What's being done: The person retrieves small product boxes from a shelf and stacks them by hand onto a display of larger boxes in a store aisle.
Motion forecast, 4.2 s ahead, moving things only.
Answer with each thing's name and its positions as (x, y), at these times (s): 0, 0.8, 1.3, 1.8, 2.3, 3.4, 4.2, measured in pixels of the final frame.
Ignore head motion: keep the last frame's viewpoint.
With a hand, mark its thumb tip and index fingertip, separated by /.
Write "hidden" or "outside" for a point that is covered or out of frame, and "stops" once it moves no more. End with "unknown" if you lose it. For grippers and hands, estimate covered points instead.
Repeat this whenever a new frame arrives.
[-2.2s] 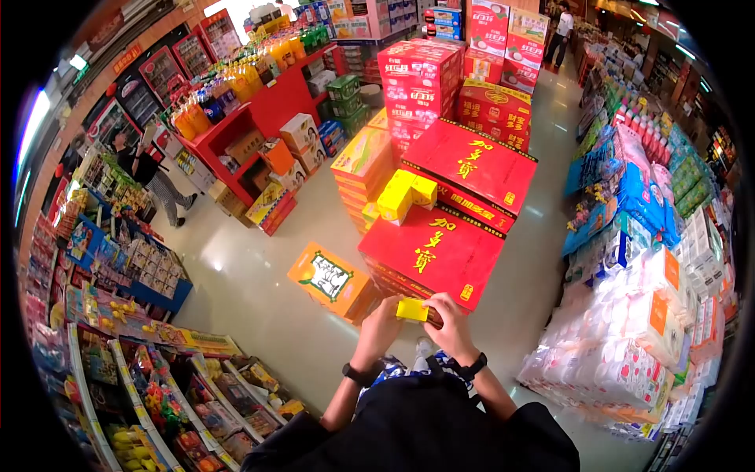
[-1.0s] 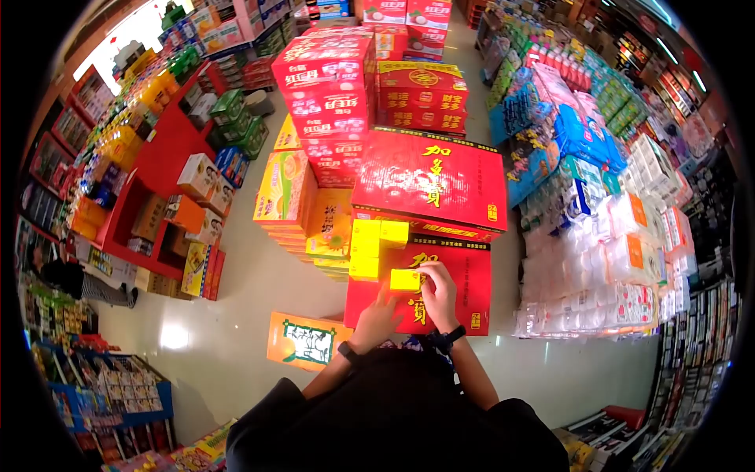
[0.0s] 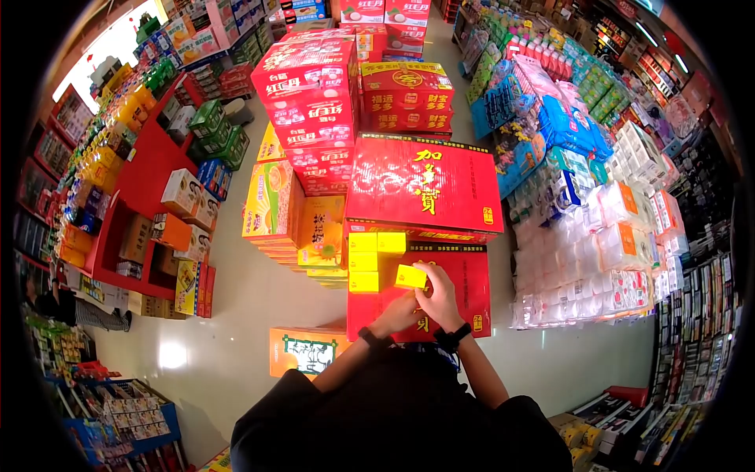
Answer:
small yellow product box: (410, 277) (394, 264) (391, 262) stops
left hand: (427, 312)/(430, 299) (414, 302)/(409, 278) (410, 301)/(406, 278) (410, 299)/(407, 277) (411, 294)/(406, 276) (411, 298)/(401, 280) (477, 355)/(466, 347)
right hand: (419, 285)/(417, 268) (403, 274)/(402, 268) (400, 273)/(400, 269) (399, 274)/(401, 269) (401, 274)/(402, 270) (421, 287)/(423, 274) (498, 340)/(495, 337)

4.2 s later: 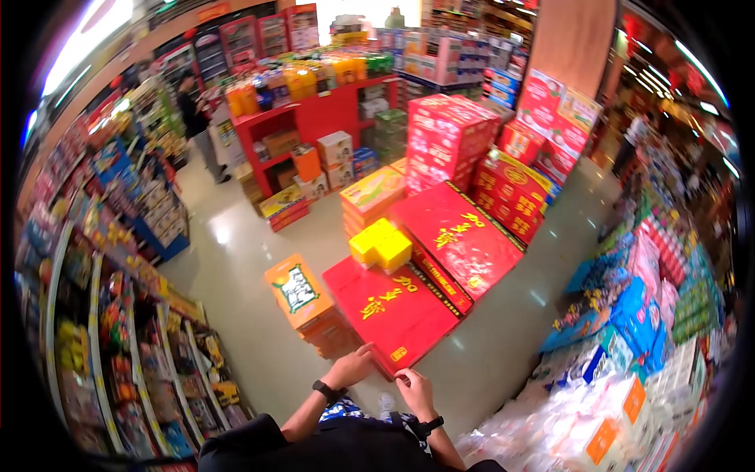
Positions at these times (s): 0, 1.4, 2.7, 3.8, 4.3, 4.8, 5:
left hand: (373, 370)/(373, 358) outside unknown
right hand: (397, 378)/(397, 374) outside unknown

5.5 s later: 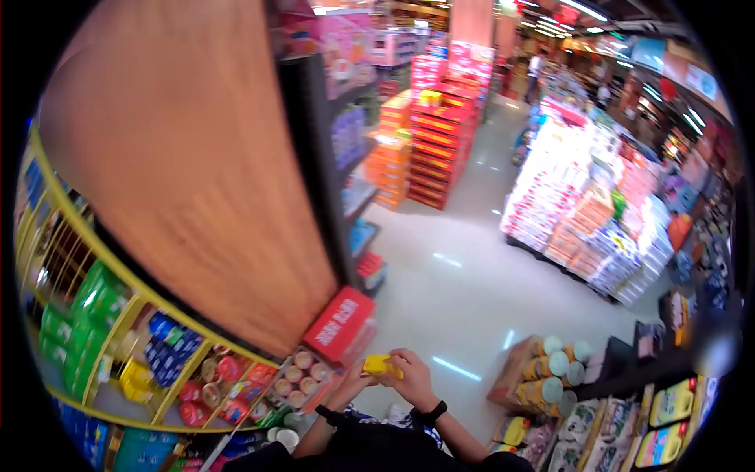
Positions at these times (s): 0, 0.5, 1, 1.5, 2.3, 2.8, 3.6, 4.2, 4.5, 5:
small yellow product box: (380, 366) (473, 311) (491, 232) (493, 180) (462, 129) (445, 115) (435, 96) stops
left hand: (377, 377)/(377, 360) (461, 325)/(463, 326) (481, 251)/(483, 252) (488, 199)/(484, 201) (460, 146)/(459, 148) (441, 132)/(442, 137) (433, 108)/(430, 113) stops
right hand: (385, 374)/(389, 362) (473, 323)/(480, 315) (491, 246)/(497, 240) (496, 189)/(499, 184) (466, 133)/(467, 129) (448, 118)/(449, 114) (438, 100)/(440, 96) (437, 110)/(438, 109) stops

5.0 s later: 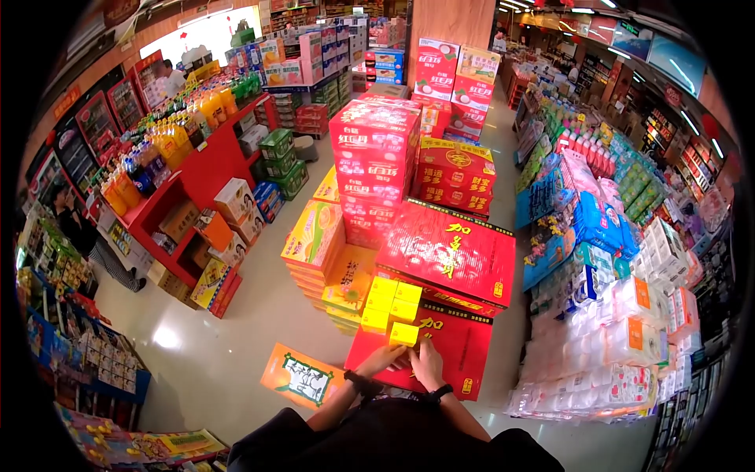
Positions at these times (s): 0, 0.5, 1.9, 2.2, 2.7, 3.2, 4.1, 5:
left hand: (404, 345)/(407, 354) (397, 341)/(404, 347) (400, 375)/(400, 362) (424, 419)/(418, 413) outside outside unknown
right hand: (409, 348)/(418, 340) (404, 343)/(414, 334) (407, 374)/(409, 365) (423, 409)/(417, 398) outside outside unknown

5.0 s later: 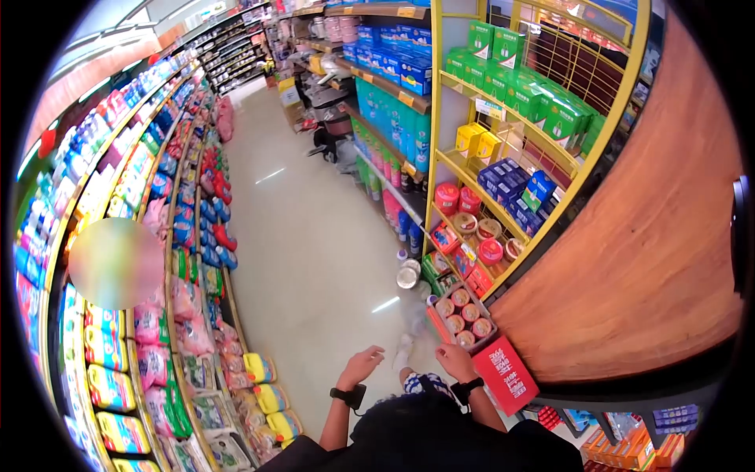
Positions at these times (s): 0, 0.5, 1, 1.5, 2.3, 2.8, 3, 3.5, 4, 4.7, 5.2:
small yellow product box: (466, 142) (466, 142) (466, 142) (469, 145) (467, 166) (471, 314) (470, 390) outside outside hidden hidden
left hand: (382, 357)/(383, 351) (396, 236)/(399, 234) (438, 159)/(443, 149) (457, 142)/(463, 122) (453, 163)/(458, 148) (469, 306)/(482, 293) (479, 386)/(493, 381) outside outside unknown
right hand: (436, 353)/(437, 351) (431, 243)/(432, 241) (453, 168)/(458, 158) (458, 149)/(469, 137) (448, 176)/(458, 160) (462, 327)/(487, 321) (459, 401)/(483, 408) outside outside unknown

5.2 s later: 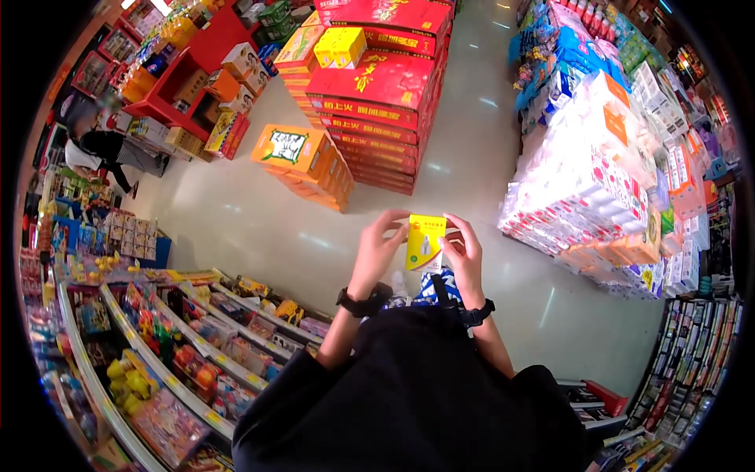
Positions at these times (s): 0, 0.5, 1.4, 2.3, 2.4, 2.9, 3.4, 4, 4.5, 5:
small yellow product box: (426, 242) (402, 129) (370, 46) (371, 36) stops
left hand: (408, 226)/(409, 215) (385, 119)/(384, 112) (367, 71)/(365, 69) (385, 71)/(381, 59) (386, 72)/(382, 61) (385, 71)/(382, 62) (387, 92)/(387, 82) (401, 153)/(395, 148) (390, 146)/(387, 142) (384, 59)/(377, 54)
right hand: (439, 241)/(444, 217) (412, 127)/(414, 110) (380, 52)/(382, 38) (377, 44)/(379, 33) (378, 44)/(379, 32) (381, 49)/(388, 34) (397, 95)/(395, 85) (408, 117)/(401, 106) (388, 80)/(385, 69) (378, 40)/(372, 27)

